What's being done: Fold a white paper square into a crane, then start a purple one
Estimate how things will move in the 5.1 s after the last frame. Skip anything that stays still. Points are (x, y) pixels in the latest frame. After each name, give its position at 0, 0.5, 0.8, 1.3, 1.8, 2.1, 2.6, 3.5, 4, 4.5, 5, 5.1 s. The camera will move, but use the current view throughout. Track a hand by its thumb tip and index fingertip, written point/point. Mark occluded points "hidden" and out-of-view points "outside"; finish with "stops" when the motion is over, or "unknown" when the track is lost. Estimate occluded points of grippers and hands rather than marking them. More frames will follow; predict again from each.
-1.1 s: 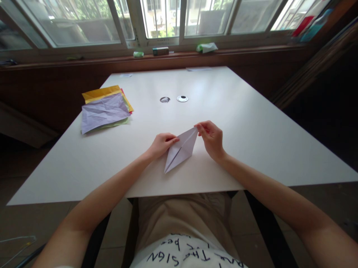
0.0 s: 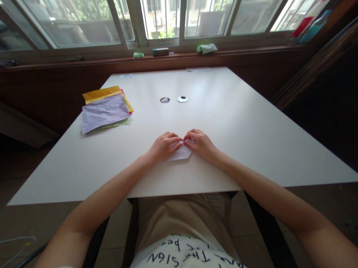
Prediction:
white folded origami paper: (181, 151) (182, 149) (183, 146) (182, 146) (183, 143) (181, 140) stops
left hand: (182, 144)/(184, 142) (180, 150)/(186, 143) (182, 150)/(187, 149) (180, 150)/(184, 140) (180, 148)/(182, 137) (177, 145)/(178, 136) (178, 144)/(181, 142) (176, 140)/(178, 142) (177, 142)/(176, 143) (175, 141)/(179, 139) (177, 143)/(180, 143) (176, 142)/(180, 142)
right hand: (185, 141)/(184, 142) (187, 139)/(186, 140) (180, 150)/(180, 144) (185, 144)/(183, 138) (190, 138)/(184, 138) (191, 137)/(185, 137) (193, 138)/(187, 137) (184, 142)/(186, 140) (186, 142)/(187, 145) (189, 139)/(186, 140) stops

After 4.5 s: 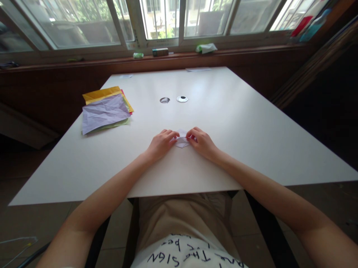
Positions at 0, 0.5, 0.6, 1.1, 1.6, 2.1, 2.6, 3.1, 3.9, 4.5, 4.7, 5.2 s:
left hand: (176, 140)/(179, 138) (177, 142)/(180, 143) (176, 142)/(180, 142) (179, 142)/(179, 140) (179, 143)/(182, 140) (181, 144)/(180, 141) (180, 147)/(181, 141) (181, 153)/(182, 142) (179, 146)/(182, 134) (178, 142)/(183, 136) stops
right hand: (189, 138)/(186, 139) (188, 138)/(184, 140) (188, 139)/(183, 140) (185, 142)/(183, 145) (185, 140)/(182, 139) (186, 140)/(184, 141) (186, 141)/(184, 143) (187, 141)/(184, 142) (184, 144)/(181, 141) (185, 140)/(182, 142) stops

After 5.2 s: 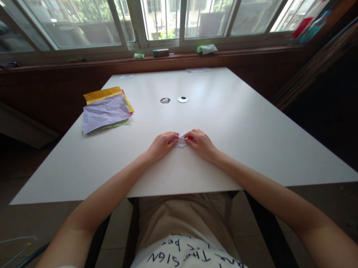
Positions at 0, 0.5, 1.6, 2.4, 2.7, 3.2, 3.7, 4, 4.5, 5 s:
white folded origami paper: (182, 140) (181, 140) (184, 139) (186, 145) (187, 144) (183, 139) (183, 138) (183, 139) (181, 134) (179, 131)
left hand: (177, 141)/(181, 140) (177, 141)/(181, 140) (179, 143)/(182, 142) (182, 147)/(186, 146) (181, 147)/(184, 146) (180, 146)/(181, 144) (181, 146)/(182, 148) (180, 146)/(181, 146) (182, 146)/(186, 138) (182, 147)/(176, 132)
right hand: (187, 140)/(184, 140) (187, 140)/(183, 142) (194, 137)/(189, 138) (189, 140)/(185, 137) (189, 139)/(185, 136) (187, 143)/(185, 143) (185, 145)/(184, 146) (186, 145)/(184, 146) (188, 138)/(182, 140) (182, 145)/(178, 135)

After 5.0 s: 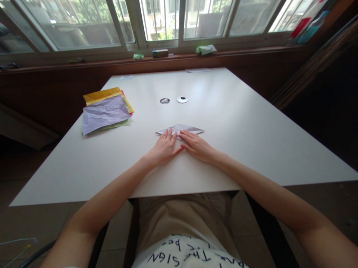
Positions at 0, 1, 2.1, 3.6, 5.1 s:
white folded origami paper: (179, 132) (179, 133) (180, 138) (178, 147) (181, 149)
left hand: (182, 148)/(176, 132) (176, 144)/(165, 130) (175, 139)/(176, 138) (179, 144)/(180, 143) (178, 143)/(179, 139)
right hand: (181, 145)/(178, 136) (180, 146)/(190, 128) (180, 147)/(177, 137) (185, 140)/(185, 137) (187, 140)/(185, 140)

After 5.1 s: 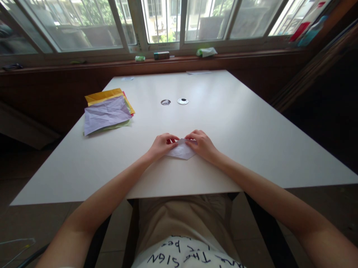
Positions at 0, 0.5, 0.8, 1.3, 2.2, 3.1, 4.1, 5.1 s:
left hand: (179, 144)/(180, 140) (176, 144)/(181, 147) (175, 144)/(180, 147) (176, 145)/(181, 146) (180, 147)/(183, 146) (183, 155)/(185, 146) (184, 148)/(185, 146) (179, 146)/(183, 146)

